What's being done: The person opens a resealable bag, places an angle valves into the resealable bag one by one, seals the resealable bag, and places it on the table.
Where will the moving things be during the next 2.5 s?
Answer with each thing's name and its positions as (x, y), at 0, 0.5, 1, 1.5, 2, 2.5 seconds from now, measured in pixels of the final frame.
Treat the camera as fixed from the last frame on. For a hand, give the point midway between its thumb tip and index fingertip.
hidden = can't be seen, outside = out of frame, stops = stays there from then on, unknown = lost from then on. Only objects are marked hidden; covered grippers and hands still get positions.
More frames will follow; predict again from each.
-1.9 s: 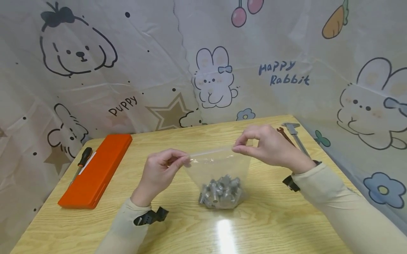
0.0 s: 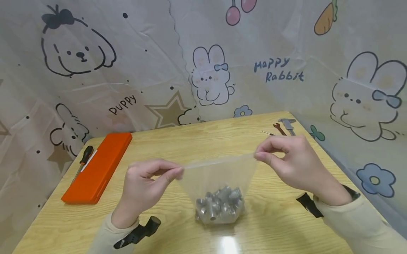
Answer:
clear resealable bag of metal angle valves: (219, 190) (216, 188) (214, 181) (213, 177) (213, 173) (212, 172)
left hand: (183, 170) (188, 150) (190, 152) (194, 158) (193, 157) (193, 162)
right hand: (254, 157) (236, 143) (232, 149) (228, 150) (225, 150) (227, 156)

